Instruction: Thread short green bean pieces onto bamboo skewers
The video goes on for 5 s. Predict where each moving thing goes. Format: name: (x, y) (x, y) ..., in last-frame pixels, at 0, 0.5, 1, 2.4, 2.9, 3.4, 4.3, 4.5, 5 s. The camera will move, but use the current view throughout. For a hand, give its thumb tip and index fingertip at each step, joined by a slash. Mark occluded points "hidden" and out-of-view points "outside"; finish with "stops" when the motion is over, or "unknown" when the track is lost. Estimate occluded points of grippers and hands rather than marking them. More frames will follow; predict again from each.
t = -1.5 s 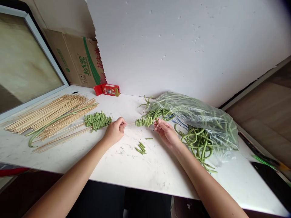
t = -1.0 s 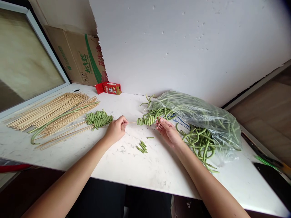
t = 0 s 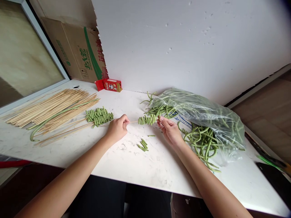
bamboo skewer loaded with green bean pieces: (145, 121) (145, 121) (145, 121) (145, 117) (145, 116) (141, 113) (98, 117) (99, 116) (95, 113)
short green bean piece: (151, 136) (151, 136) (151, 136) (151, 136) (152, 135) (153, 128) (150, 128) stops
short green bean piece: (159, 119) (158, 119) (157, 119) (156, 113) hidden hidden hidden hidden hidden
left hand: (125, 124)/(128, 124) (125, 124)/(128, 124) (125, 124)/(128, 125) (125, 122)/(128, 122) (124, 122)/(127, 121) (122, 118)/(125, 119) (77, 125)/(81, 126) (78, 124)/(81, 124) (71, 119)/(75, 119)
right hand: (161, 118)/(159, 118) (160, 119)/(158, 119) (160, 119)/(157, 119) (155, 122)/(154, 128) (153, 135)/(153, 136) (153, 129)/(152, 128) (151, 130)/(151, 129) stops

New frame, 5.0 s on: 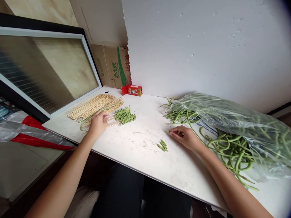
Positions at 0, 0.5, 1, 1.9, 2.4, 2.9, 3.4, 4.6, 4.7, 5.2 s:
thin bamboo skewer: hidden hidden hidden hidden hidden (94, 101) (113, 96) (143, 129) (138, 125) (144, 127)
short green bean piece: (170, 131) (169, 132) (169, 132) (169, 132) (169, 131) (171, 128) (176, 123) (166, 120) (169, 119) (171, 119)
left hand: (106, 117)/(108, 117) (105, 114)/(107, 115) (106, 116)/(108, 116) (92, 112)/(90, 111) unknown
right hand: (170, 133)/(170, 132) (170, 133)/(169, 133) (170, 133)/(170, 133) (170, 133)/(170, 133) (171, 132)/(170, 132) (173, 130)/(171, 128) (177, 125)/(174, 124) (172, 117)/(170, 119) stops

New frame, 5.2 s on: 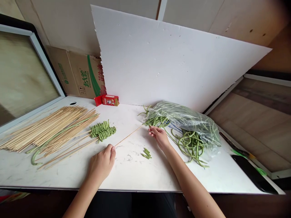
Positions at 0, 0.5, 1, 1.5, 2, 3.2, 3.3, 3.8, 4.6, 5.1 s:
left hand: (113, 149)/(112, 154) (115, 149)/(116, 150) (115, 149)/(116, 150) (116, 149)/(117, 151) (116, 149)/(116, 152) (115, 149)/(117, 151) (115, 150)/(117, 151) (115, 150)/(116, 153) stops

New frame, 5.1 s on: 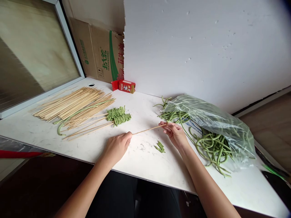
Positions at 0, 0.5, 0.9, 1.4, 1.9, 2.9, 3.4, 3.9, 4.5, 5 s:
short green bean piece: (167, 123) (167, 123) (167, 123) (167, 123) (166, 123) (162, 125) (163, 124) (162, 125) (160, 126) (157, 127)
right hand: (169, 123)/(165, 124) (169, 121)/(165, 122) (169, 121)/(167, 122) (168, 122)/(167, 123) (167, 122)/(166, 124) (163, 124)/(162, 127) (168, 122)/(165, 124) (163, 123)/(163, 126) (160, 126)/(161, 130) (157, 128)/(158, 131)

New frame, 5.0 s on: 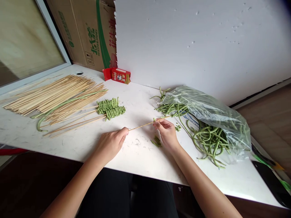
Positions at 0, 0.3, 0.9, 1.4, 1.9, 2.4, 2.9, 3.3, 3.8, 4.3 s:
short green bean piece: (154, 121) (153, 122) (151, 123) stops
short green bean piece: hidden hidden hidden hidden (158, 141) (157, 139) (163, 126) (170, 117) (171, 115) (171, 114)
right hand: (155, 121)/(156, 125) (152, 123)/(153, 125) (150, 124)/(150, 127) (152, 125)/(151, 126) (157, 141)/(160, 139) (159, 140)/(159, 139) (162, 129)/(162, 128) (171, 117)/(169, 116) (173, 114)/(171, 114) (172, 114)/(169, 112)

